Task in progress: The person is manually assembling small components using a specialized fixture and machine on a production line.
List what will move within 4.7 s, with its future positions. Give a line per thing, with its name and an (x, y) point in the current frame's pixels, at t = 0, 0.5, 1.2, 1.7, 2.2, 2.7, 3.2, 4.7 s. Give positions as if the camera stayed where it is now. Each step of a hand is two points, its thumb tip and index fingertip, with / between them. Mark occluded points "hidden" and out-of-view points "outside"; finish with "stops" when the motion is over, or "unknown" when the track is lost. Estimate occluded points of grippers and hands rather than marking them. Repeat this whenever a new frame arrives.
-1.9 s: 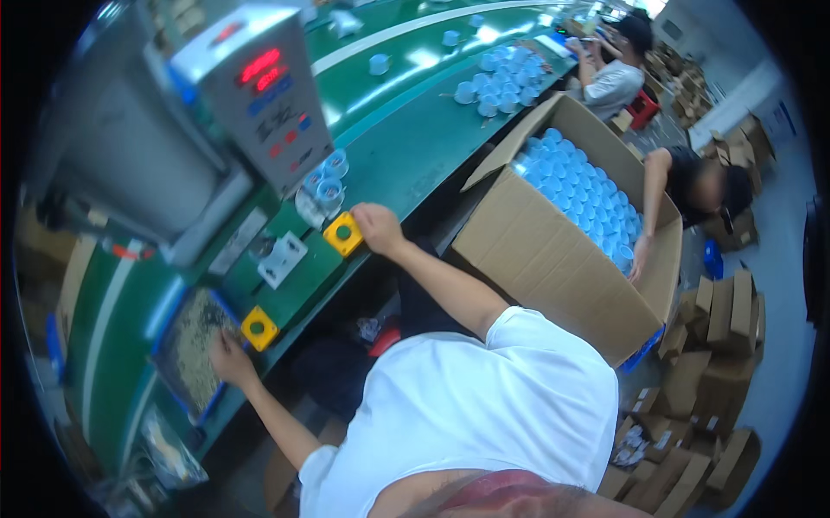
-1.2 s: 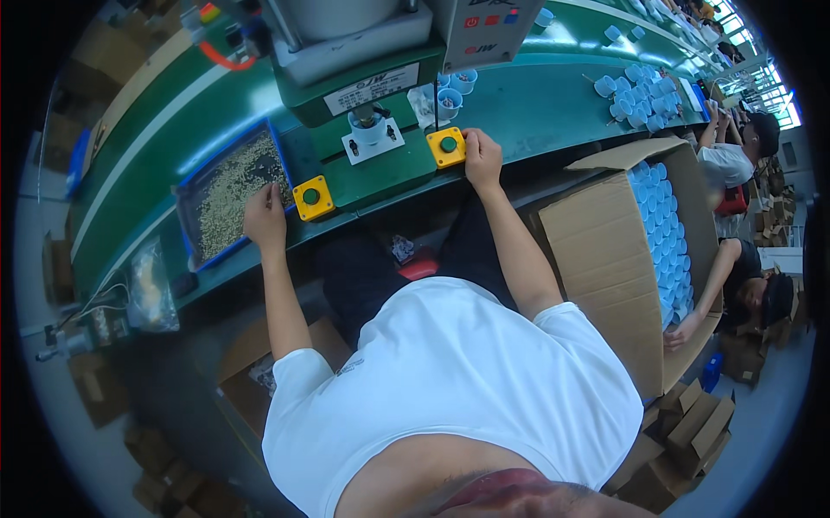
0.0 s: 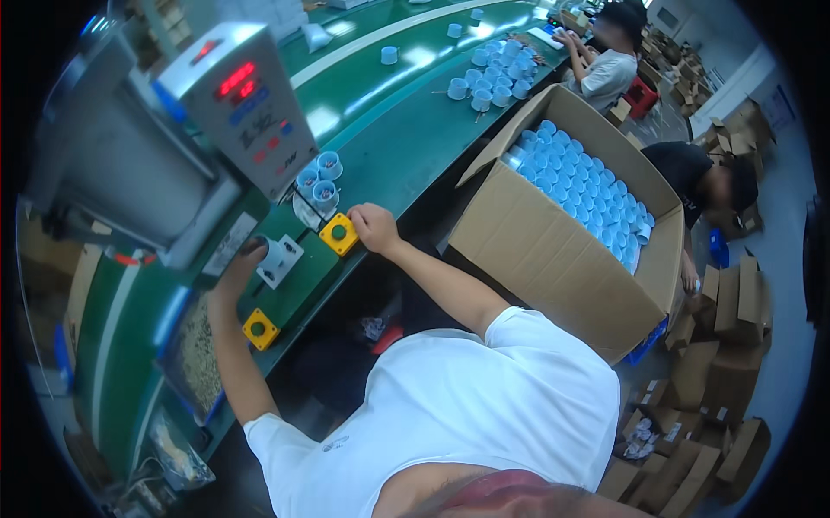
left hand: (260, 248)/(254, 245) (260, 329)/(253, 325) (235, 316)/(230, 311) stops
right hand: (355, 213)/(353, 215) (341, 233)/(338, 229) (346, 226)/(339, 218) (349, 223)/(342, 216) (305, 237)/(304, 208) (282, 260)/(270, 223) (268, 250)/(263, 212) (336, 202)/(337, 185)

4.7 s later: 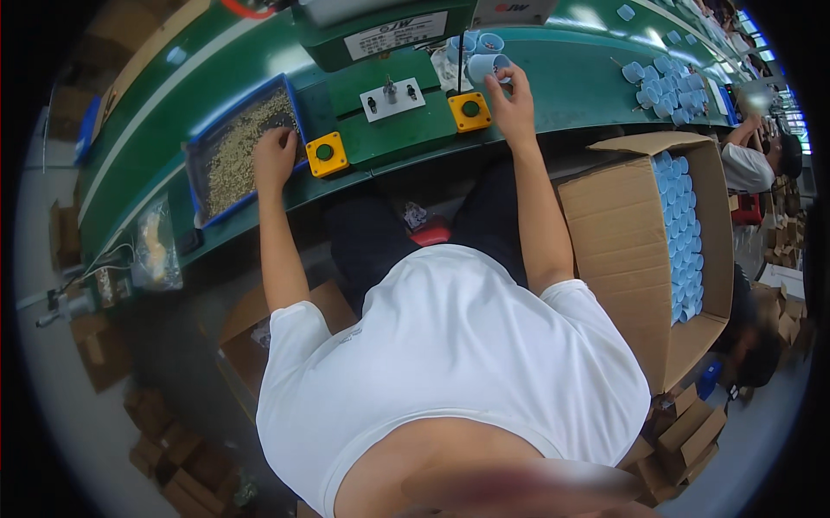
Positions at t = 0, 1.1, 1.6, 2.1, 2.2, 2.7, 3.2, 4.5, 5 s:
light blue plastic cup housing: (488, 69) (394, 77) (385, 76) (387, 80) (387, 78) (390, 79) (389, 73) (401, 78) (392, 76)
right hand: (474, 83)/(485, 69) (384, 96)/(400, 55) (371, 96)/(387, 54) (378, 100)/(391, 58) (378, 99)/(389, 57) (378, 98)/(394, 55) (377, 96)/(401, 48) (387, 96)/(407, 57) (377, 106)/(397, 64)

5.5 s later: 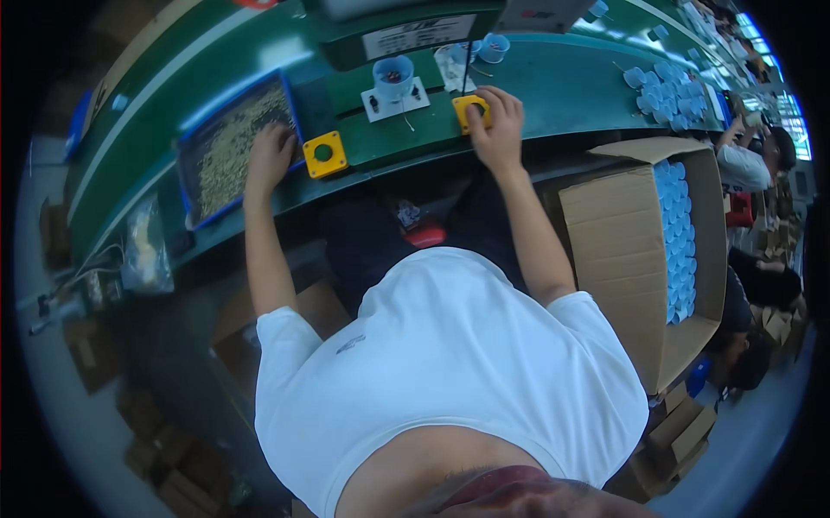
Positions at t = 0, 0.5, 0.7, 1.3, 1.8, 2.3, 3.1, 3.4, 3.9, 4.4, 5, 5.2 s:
left hand: (291, 137)/(289, 132) (324, 155)/(317, 148) (295, 150)/(289, 144) (268, 141)/(266, 135) (270, 146)/(268, 140) (330, 95)/(329, 83) (391, 73)/(387, 61) (394, 73)/(390, 61) (389, 69)/(384, 57) (333, 148)/(324, 147) (283, 145)/(280, 140) (285, 147)/(283, 142)

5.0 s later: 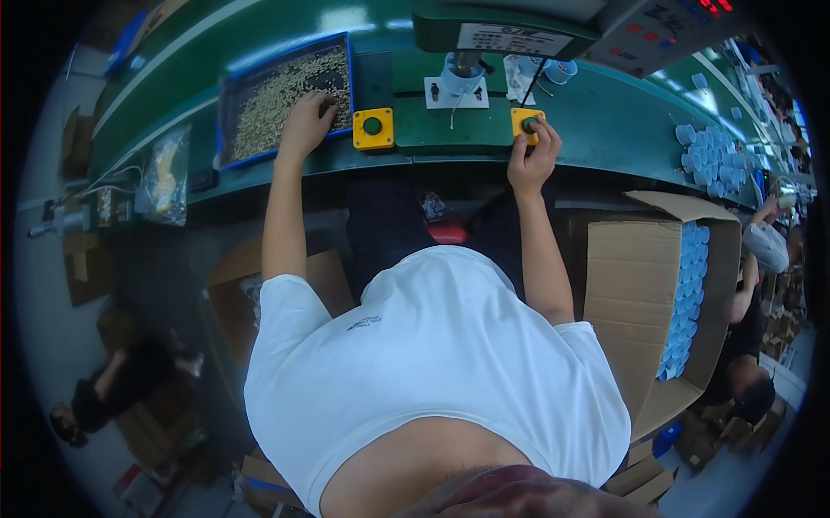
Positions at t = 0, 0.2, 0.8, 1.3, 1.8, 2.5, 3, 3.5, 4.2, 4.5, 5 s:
light blue plastic cup housing: (460, 75) (460, 75) (460, 75) (460, 75) (461, 67) (570, 83) (555, 106) (560, 116) (553, 114) stops
right hand: (522, 135)/(533, 124) (521, 136)/(532, 124) (519, 134)/(531, 123) (509, 130)/(523, 115) (445, 88)/(479, 57) (553, 83)/(582, 69) (543, 104)/(566, 100) (560, 106)/(570, 104) (555, 110)/(569, 100) (555, 109)/(569, 101) (551, 110)/(562, 107)

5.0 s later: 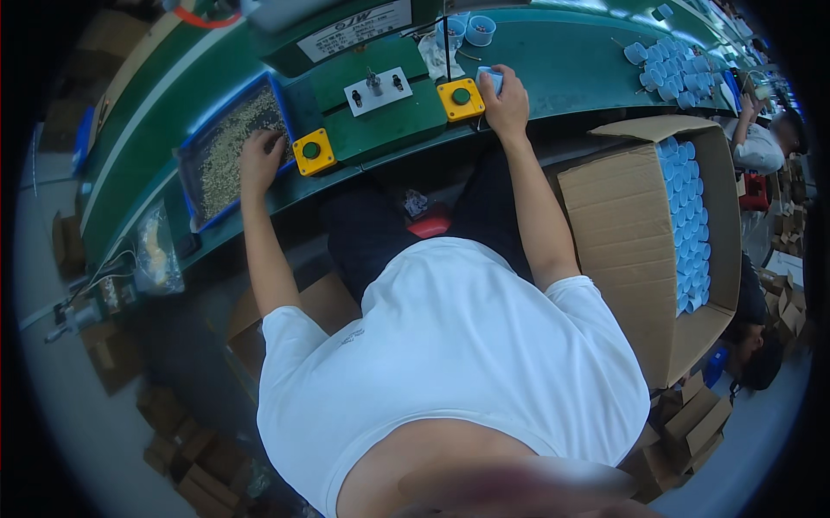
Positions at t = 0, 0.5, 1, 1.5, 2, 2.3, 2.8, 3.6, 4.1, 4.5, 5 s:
light blue plastic cup housing: (490, 80) (491, 82) (491, 82) (491, 82) (491, 83) (494, 80) (507, 80) (469, 55) stops
light blue plastic cup housing: hidden hidden hidden hidden hidden hidden hidden hidden hidden (616, 40) (541, 47)
left hand: (281, 137)/(278, 133) (281, 136)/(277, 134) (280, 135)/(275, 139) (278, 154)/(274, 150) (265, 165)/(263, 162) (281, 142)/(280, 140) (277, 137)/(275, 136) (271, 147)/(268, 150) (262, 158)/(259, 160) (267, 153)/(264, 155) (281, 140)/(278, 145)
right hand: (484, 74)/(496, 68) (483, 75)/(495, 72) (483, 74)/(495, 72) (483, 76)/(495, 72) (482, 76)/(495, 71) (479, 74)/(501, 64) (488, 84)/(512, 65) (597, 45)/(618, 44) (618, 48)/(637, 47) (611, 41)/(620, 36) (542, 53)/(552, 48)

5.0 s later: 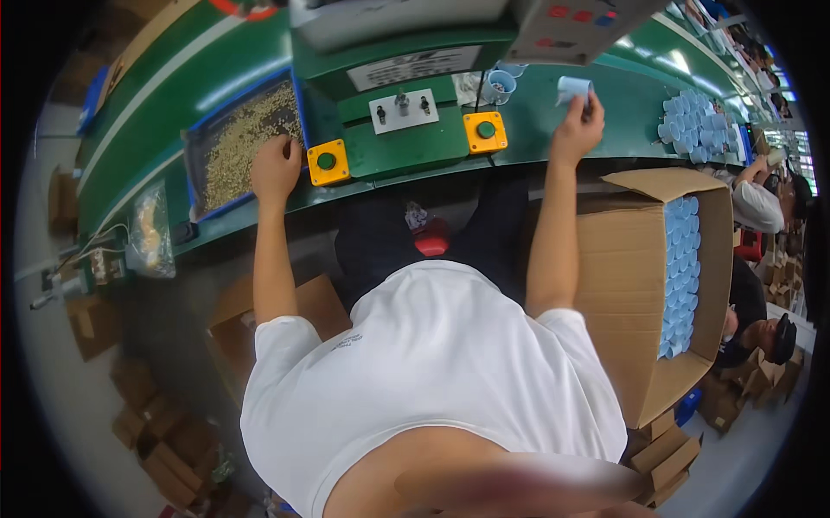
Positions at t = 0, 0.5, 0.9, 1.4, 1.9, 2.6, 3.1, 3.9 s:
light blue plastic cup housing: (573, 91) (461, 111) (407, 95) (412, 90) (415, 102) (423, 92) (415, 85) (415, 93)
left hand: (296, 141)/(291, 145) (297, 140)/(293, 146) (296, 139)/(292, 145) (296, 140)/(292, 147) (298, 140)/(294, 146) (285, 163)/(280, 160) (282, 149)/(280, 148) (278, 150)/(274, 150)
right hand: (573, 97)/(583, 92) (455, 132)/(460, 127) (399, 117)/(401, 113) (403, 111)/(402, 105) (397, 99)/(419, 70) (402, 99)/(422, 69) (400, 105)/(426, 72) (400, 110)/(427, 74)

